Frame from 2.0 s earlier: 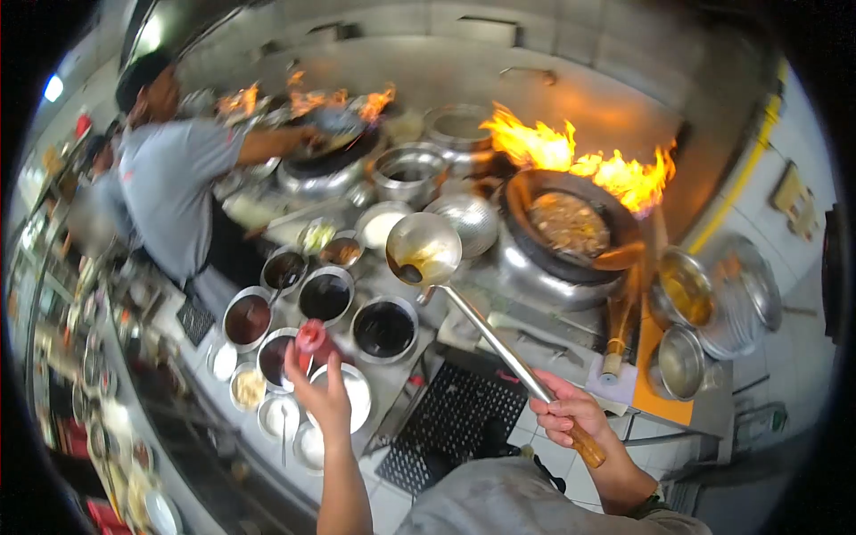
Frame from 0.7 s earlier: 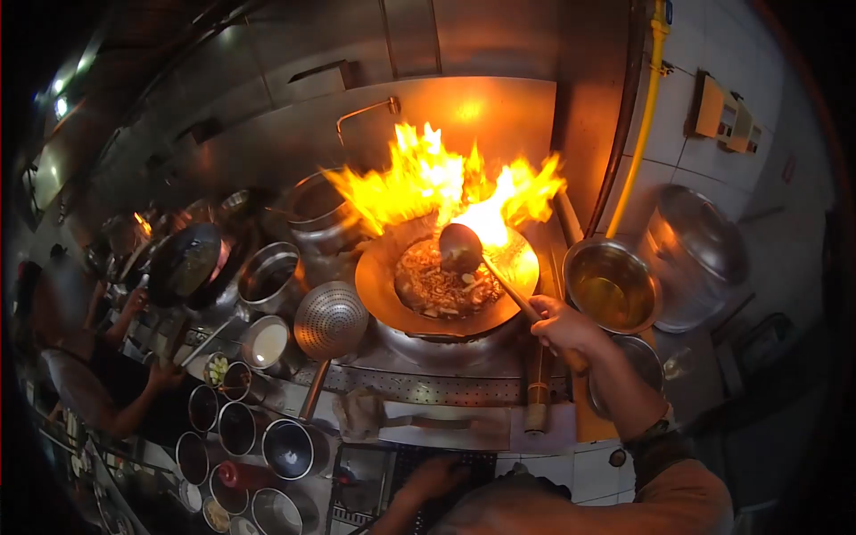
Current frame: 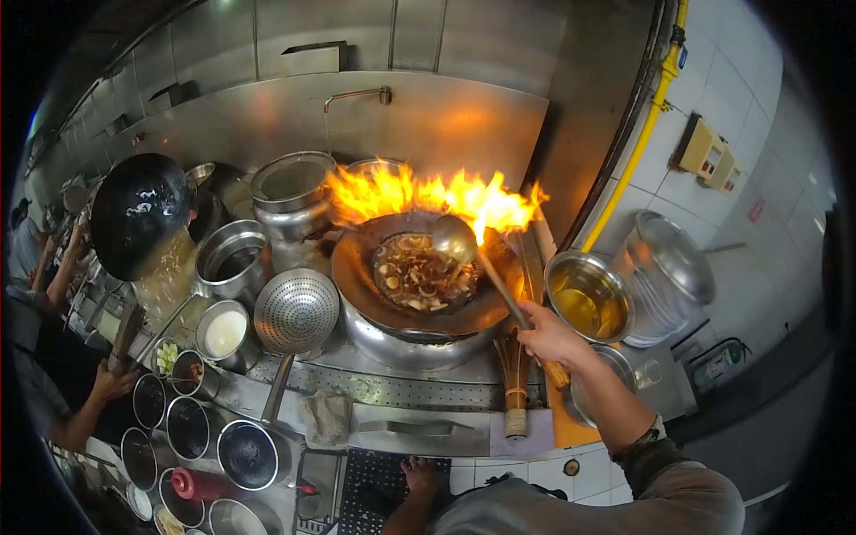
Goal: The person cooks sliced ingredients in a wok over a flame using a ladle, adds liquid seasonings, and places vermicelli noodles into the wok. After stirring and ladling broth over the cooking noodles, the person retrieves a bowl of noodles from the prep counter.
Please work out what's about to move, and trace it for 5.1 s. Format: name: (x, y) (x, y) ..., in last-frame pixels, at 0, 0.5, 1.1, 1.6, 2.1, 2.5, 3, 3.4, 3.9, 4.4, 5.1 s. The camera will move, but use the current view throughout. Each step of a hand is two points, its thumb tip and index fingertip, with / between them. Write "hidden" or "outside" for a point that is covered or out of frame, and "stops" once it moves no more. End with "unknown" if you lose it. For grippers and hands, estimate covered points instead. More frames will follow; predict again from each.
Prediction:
long steel ladle with wooden handle: (495, 278) (575, 255) (586, 284) hidden hidden hidden hidden hidden (595, 305) stops
steel bowl for sliced meat: hidden hidden hidden hidden hidden hidden hidden hidden (449, 288) (459, 213) (204, 305)
left hand: (445, 471)/(429, 453) (425, 443)/(425, 438) (414, 440)/(421, 436) (393, 505)/(396, 509) outside unknown
right hand: (521, 337)/(517, 305) (612, 329)/(608, 293) (619, 342)/(618, 312) (472, 480)/(446, 462) outside outside outside outside (477, 292)/(486, 297) (478, 224)/(485, 228) (359, 246)/(360, 251)

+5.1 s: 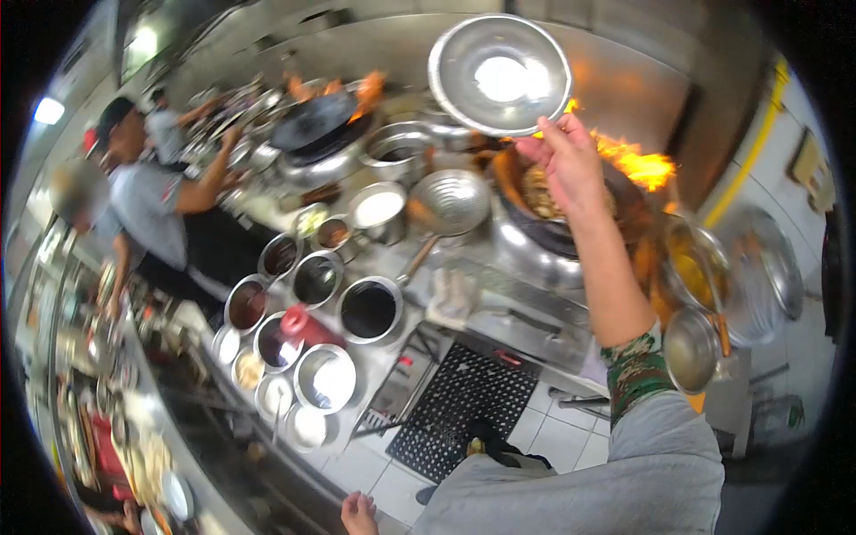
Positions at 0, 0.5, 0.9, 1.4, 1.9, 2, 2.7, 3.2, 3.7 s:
steel bowl for sliced meat: (499, 76) (227, 530) outside outside outside outside hidden hidden hidden
handful of pale food slices: hidden hidden hidden hidden hidden hidden outside (463, 401) hidden
left hand: (360, 498)/(359, 496) outside outside unknown
right hand: (543, 124)/(542, 129) (252, 497)/(254, 497) (251, 534)/(256, 528) (303, 498)/(308, 500) (316, 499)/(321, 498) (324, 493)/(327, 491) outside (473, 367)/(452, 391) (645, 142)/(630, 132)

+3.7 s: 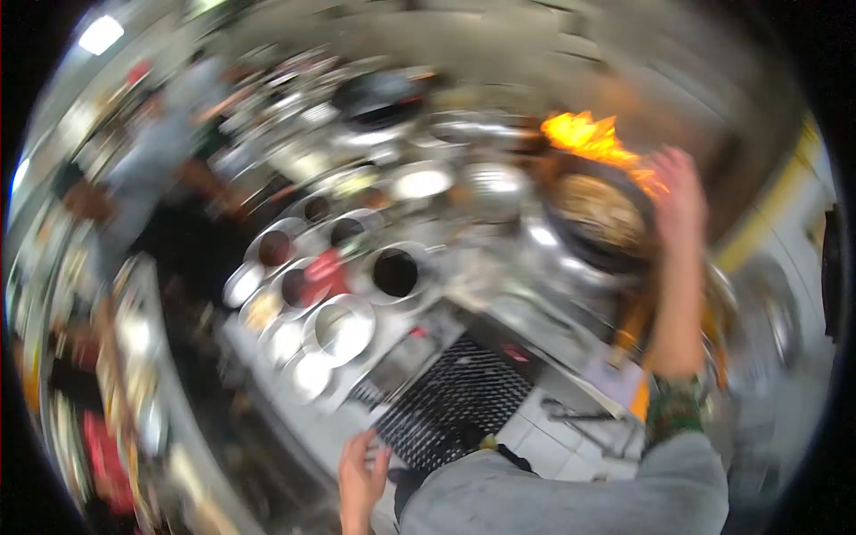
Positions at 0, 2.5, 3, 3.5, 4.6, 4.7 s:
block of dried vermicelli noodles: hidden hidden hidden (149, 376) (529, 239) (603, 198)

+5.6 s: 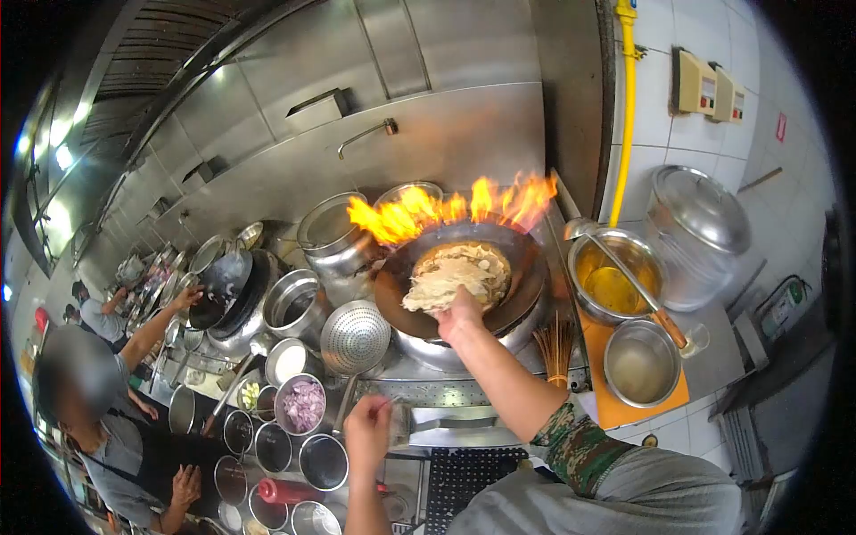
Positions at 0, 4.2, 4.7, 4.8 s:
left hand: (388, 408)/(385, 406) outside unknown

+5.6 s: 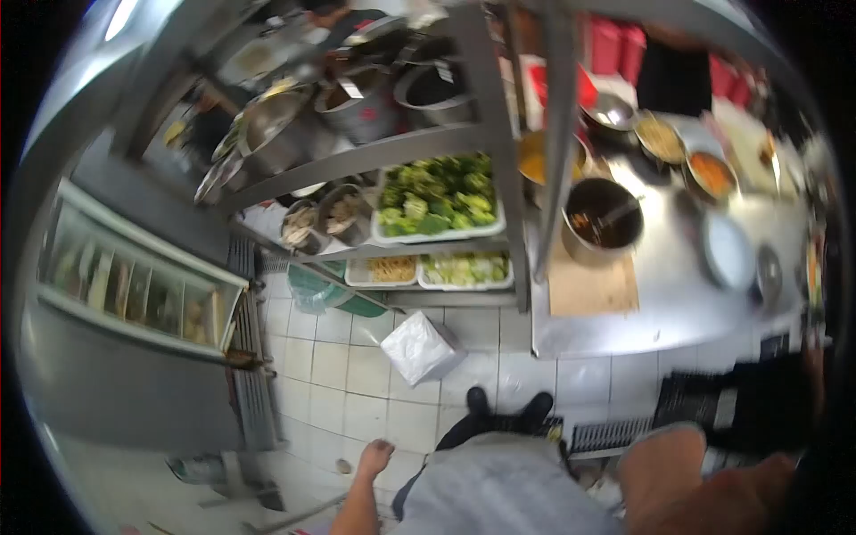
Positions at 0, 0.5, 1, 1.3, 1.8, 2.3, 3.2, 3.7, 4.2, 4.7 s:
white paper napkin: hidden hidden (247, 489) (249, 492) (253, 445) hidden hidden hidden hidden hidden
left hand: (392, 447)/(389, 447) (383, 474)/(384, 476) (224, 490)/(224, 487) (108, 392)/(104, 391) (277, 436)/(277, 434) (249, 395)/(250, 394) (276, 392)/(278, 394) (361, 387)/(361, 385) (453, 414)/(449, 411) outside

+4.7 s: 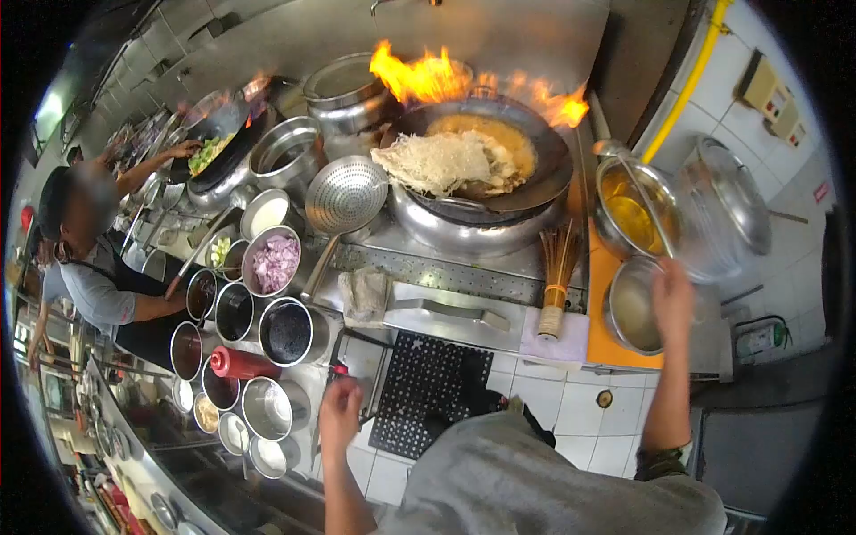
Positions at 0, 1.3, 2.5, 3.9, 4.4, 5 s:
long steel ladle with wooden handle: (646, 207) (340, 84) (360, 73) hidden hidden (487, 37)
left hand: (358, 392)/(353, 387) (299, 287)/(297, 271) (310, 289)/(298, 273) unknown
right hand: (651, 281)/(656, 270) (352, 75)/(355, 76) (379, 65)/(383, 65) unknown

